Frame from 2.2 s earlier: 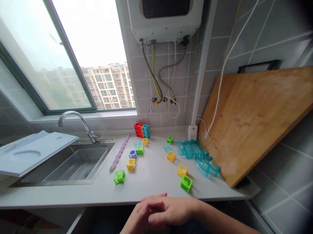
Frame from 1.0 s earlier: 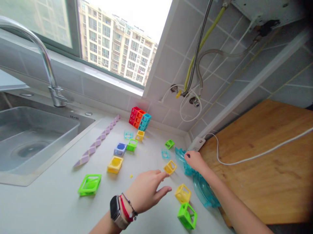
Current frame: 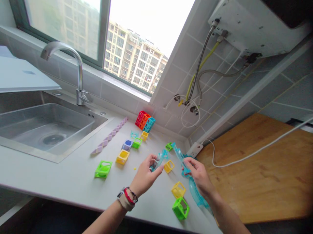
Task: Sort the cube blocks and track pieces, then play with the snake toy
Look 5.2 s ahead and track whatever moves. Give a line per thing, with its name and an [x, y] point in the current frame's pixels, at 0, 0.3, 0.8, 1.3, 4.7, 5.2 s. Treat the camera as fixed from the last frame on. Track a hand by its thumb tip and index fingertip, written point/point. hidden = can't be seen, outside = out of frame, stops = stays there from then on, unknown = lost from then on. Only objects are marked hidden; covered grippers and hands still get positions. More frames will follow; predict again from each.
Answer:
curved teal track piece: [179, 157] [165, 143] [153, 141] stops
curved teal track piece: [159, 161] [161, 170] [151, 163] [153, 155] [121, 134] [121, 134]
left hand: [165, 167]/[161, 163] [164, 176]/[161, 171] [152, 168]/[150, 159] [153, 167]/[150, 147] [174, 204]/[177, 199] [170, 202]/[171, 194]
right hand: [184, 161]/[181, 165] [167, 144]/[166, 148] [155, 141]/[156, 143] [158, 152]/[158, 154] unknown

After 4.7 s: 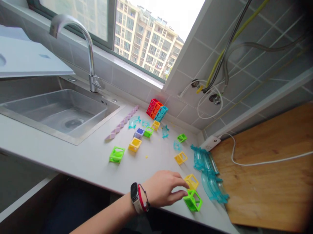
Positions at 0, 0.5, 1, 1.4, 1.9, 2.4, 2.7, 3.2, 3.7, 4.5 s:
wavy teal track piece: hidden hidden [197, 155] [196, 154] [197, 151] [201, 151] [200, 149] [178, 162] [189, 148] [188, 155]
wavy teal track piece: hidden hidden hidden hidden [191, 154] [190, 143] [180, 141] [160, 153] [152, 146] [154, 144]
left hand: [189, 198]/[191, 192] [184, 194]/[184, 186] [182, 191]/[182, 183] [181, 190]/[181, 182] [179, 182]/[180, 176] [175, 171]/[176, 161] [177, 167]/[169, 146] [168, 153]/[167, 144] [159, 143]/[155, 134] [157, 141]/[155, 134]

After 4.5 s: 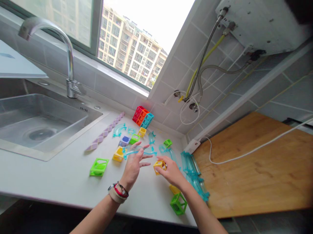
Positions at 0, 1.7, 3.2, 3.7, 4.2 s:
wavy teal track piece: [140, 152] [141, 160] [134, 162] stops
straight teal track piece: hidden hidden [193, 160] [168, 175] [122, 204]
straight teal track piece: hidden hidden [192, 158] [189, 174] [186, 196]
left hand: [143, 148]/[141, 141] [150, 162]/[151, 155] [156, 166]/[156, 165] unknown
right hand: [156, 167]/[155, 158] [188, 173]/[186, 169] [206, 166]/[199, 164] unknown

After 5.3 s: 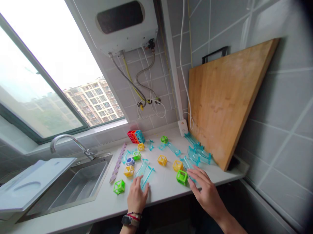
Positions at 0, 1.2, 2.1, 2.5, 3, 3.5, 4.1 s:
curved teal track piece: hidden [193, 168] [195, 164] [155, 228] [174, 170] [163, 153] [171, 152]
curved teal track piece: hidden [186, 171] [190, 167] outside outside outside [145, 163]
left hand: [147, 183]/[144, 176] [161, 229]/[166, 225] outside outside outside outside [146, 172]/[143, 166]
right hand: [191, 181]/[186, 173] [206, 185]/[194, 179] [200, 173]/[201, 173] outside [176, 171]/[178, 170] [165, 156]/[169, 158] [197, 165]/[195, 166]

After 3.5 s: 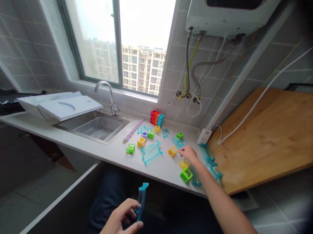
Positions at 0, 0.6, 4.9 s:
curved teal track piece: [142, 200] [161, 142] [166, 140]
curved teal track piece: [215, 172] [215, 172] [191, 146]
left hand: [142, 223]/[143, 209] [159, 150]/[158, 144] [145, 185]/[150, 173]
right hand: [178, 148]/[180, 152] [206, 173]/[202, 172] [194, 144]/[191, 142]

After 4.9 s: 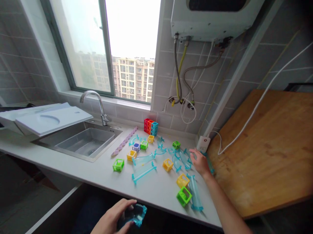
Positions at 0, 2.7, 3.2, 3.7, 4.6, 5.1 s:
curved teal track piece: [135, 214] [151, 153] stops
straight teal track piece: hidden [209, 178] [175, 196] [121, 224] [123, 176] [133, 167]
straight teal track piece: [210, 166] [213, 175] [192, 186] [166, 200] [163, 184] [163, 184]
right hand: [191, 155]/[188, 152] [213, 189]/[214, 194] unknown

